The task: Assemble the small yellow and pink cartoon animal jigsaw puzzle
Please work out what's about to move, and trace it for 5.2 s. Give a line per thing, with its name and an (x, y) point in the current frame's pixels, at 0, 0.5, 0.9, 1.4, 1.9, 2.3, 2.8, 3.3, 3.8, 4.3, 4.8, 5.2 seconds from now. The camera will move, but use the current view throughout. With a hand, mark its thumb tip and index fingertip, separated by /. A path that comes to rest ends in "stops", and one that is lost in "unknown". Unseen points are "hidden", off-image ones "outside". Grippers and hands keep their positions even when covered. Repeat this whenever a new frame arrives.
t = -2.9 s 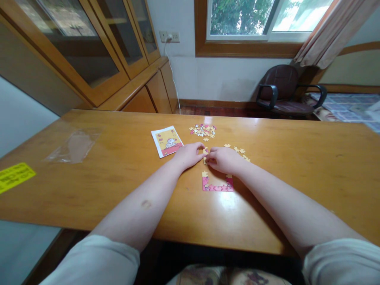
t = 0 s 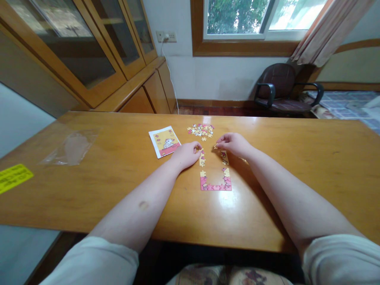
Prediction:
yellow puzzle piece: (214, 148) (212, 148) (208, 151) stops
yellow puzzle piece: (240, 150) (240, 150) (240, 150) (240, 150) (240, 150) (240, 150) (240, 150) (237, 150) (235, 145) (233, 146) (233, 145) (230, 143)
yellow puzzle piece: (241, 156) (241, 156) (241, 156) (241, 156) (241, 156) (241, 156) (241, 156) (241, 156) (236, 150) stops
yellow puzzle piece: (245, 161) (245, 161) (245, 161) (245, 161) (245, 161) (245, 161) (245, 161) (245, 161) (240, 153) stops
right hand: (216, 146)/(217, 145) (215, 146)/(215, 146) (210, 150)/(211, 150) (210, 151)/(208, 150) (212, 151)/(207, 152) (239, 142)/(236, 143) (239, 145)/(233, 145) (242, 153)/(241, 151) (241, 154)/(242, 154) (234, 147)/(235, 146) (233, 145)/(234, 146) (233, 148)/(231, 146)

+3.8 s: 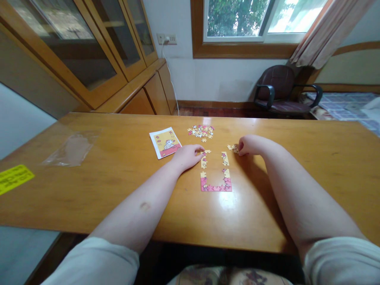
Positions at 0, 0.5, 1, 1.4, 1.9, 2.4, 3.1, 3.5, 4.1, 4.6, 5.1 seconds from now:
yellow puzzle piece: (235, 146) (233, 147) (233, 146) (230, 144) (226, 144) (222, 145) (218, 151) stops
right hand: (241, 155)/(242, 155) (234, 148)/(235, 147) (233, 146)/(234, 147) (233, 149)/(231, 147) (233, 145)/(230, 144) (226, 144)/(225, 144) (218, 151)/(218, 152) (219, 150)/(218, 151) (218, 150)/(217, 151) (223, 145)/(219, 146) (226, 144)/(220, 146)

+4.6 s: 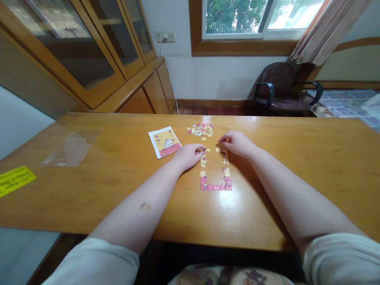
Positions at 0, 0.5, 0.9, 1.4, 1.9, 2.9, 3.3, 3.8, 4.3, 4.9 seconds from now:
yellow puzzle piece: (228, 147) (228, 147) (228, 147) (227, 147) (224, 144) (219, 151) stops
yellow puzzle piece: (217, 150) (217, 160) stops
left hand: (204, 153)/(206, 151) (204, 153)/(207, 151) (204, 154)/(207, 151) (206, 155)/(209, 150) (214, 164)/(217, 158) (211, 158)/(214, 157) (210, 158)/(213, 156) (215, 165)/(216, 152) (211, 157)/(212, 149) (205, 153)/(209, 151)
right hand: (223, 144)/(219, 145) (226, 143)/(220, 145) (240, 137)/(236, 136) (230, 146)/(225, 147) (228, 145)/(227, 144) (220, 150)/(219, 151) (222, 147)/(222, 148) (222, 148)/(224, 148) (223, 151)/(225, 149) (223, 146)/(225, 146)

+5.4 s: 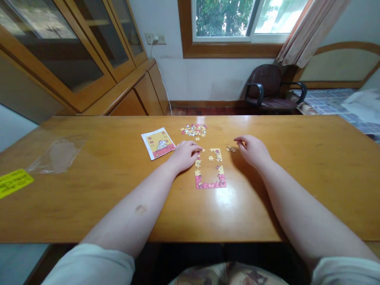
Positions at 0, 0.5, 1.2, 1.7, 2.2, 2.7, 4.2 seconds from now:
yellow puzzle piece: (211, 158) (211, 158) (211, 158) (209, 163) (209, 161) (212, 161) (219, 163)
left hand: (197, 153)/(203, 151) (200, 153)/(204, 155) (204, 157)/(208, 157) (200, 152)/(204, 153) (199, 157)/(203, 153) (200, 155)/(204, 152) (211, 174)/(218, 172)
right hand: (238, 142)/(233, 142) (229, 152)/(223, 154) (223, 157)/(216, 158) (217, 167)/(208, 168) (216, 163)/(209, 160) (213, 162)/(211, 162) (221, 162)/(220, 163)

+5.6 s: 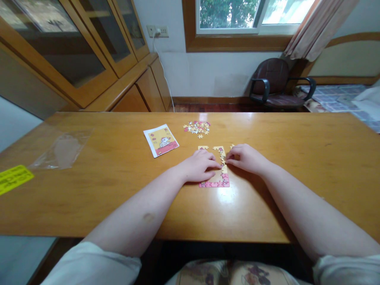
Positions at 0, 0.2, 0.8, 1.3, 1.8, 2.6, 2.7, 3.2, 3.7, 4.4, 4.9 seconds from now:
left hand: (215, 173)/(222, 170) (215, 172)/(222, 169) (215, 172)/(221, 160) (216, 172)/(221, 160) (217, 174)/(222, 161) (217, 172)/(222, 165) stops

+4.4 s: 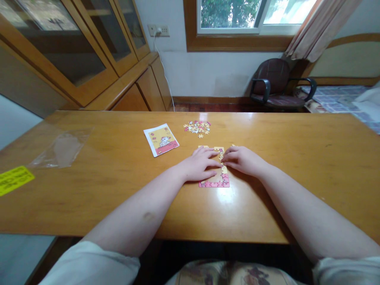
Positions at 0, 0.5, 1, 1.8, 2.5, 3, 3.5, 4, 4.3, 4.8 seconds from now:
yellow puzzle piece: hidden hidden (236, 148) (236, 148) (235, 146) (218, 145) (217, 145) (220, 143) (220, 142) (217, 142)
left hand: (216, 173)/(222, 168) (216, 174)/(222, 168) (202, 150)/(205, 148) stops
right hand: (225, 163)/(221, 164) (231, 161)/(223, 164) (245, 143)/(241, 143) (233, 148)/(229, 147) (237, 150)/(236, 146) (221, 141)/(215, 140) (221, 144)/(216, 144) (221, 143)/(221, 143) (223, 142)/(222, 142) (219, 143)/(220, 143)

